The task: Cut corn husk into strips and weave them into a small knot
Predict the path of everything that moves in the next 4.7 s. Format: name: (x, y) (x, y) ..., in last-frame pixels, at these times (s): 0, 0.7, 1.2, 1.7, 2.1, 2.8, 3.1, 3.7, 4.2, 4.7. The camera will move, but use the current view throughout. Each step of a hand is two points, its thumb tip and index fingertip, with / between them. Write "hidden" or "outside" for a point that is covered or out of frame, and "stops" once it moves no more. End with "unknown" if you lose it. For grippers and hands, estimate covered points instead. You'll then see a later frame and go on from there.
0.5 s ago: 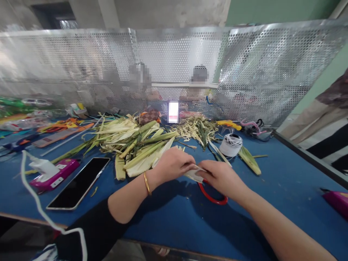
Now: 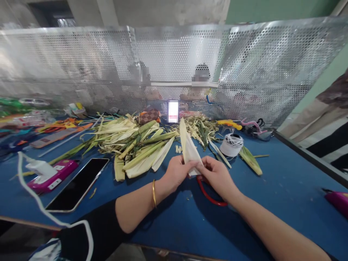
pale corn husk leaf: (189, 149) (187, 151) (191, 153) (194, 176) (198, 198) (198, 209) (198, 211) (195, 211) (192, 203) (188, 196)
left hand: (200, 162)/(198, 164) (200, 170)/(200, 170) (201, 169)/(197, 166) (188, 145)/(191, 154) (202, 164)/(196, 163) (200, 167)/(199, 172) (201, 168)/(200, 173) (198, 168)/(198, 174) (201, 161)/(195, 169) (196, 157)/(191, 166)
right hand: (194, 166)/(199, 169) (195, 166)/(201, 172) (202, 163)/(200, 165) unknown

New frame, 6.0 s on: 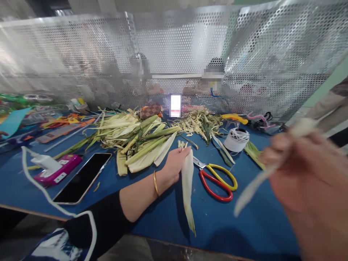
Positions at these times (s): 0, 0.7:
pale corn husk leaf: (187, 188) (204, 196)
left hand: (192, 147)/(189, 155) (203, 154)/(199, 163)

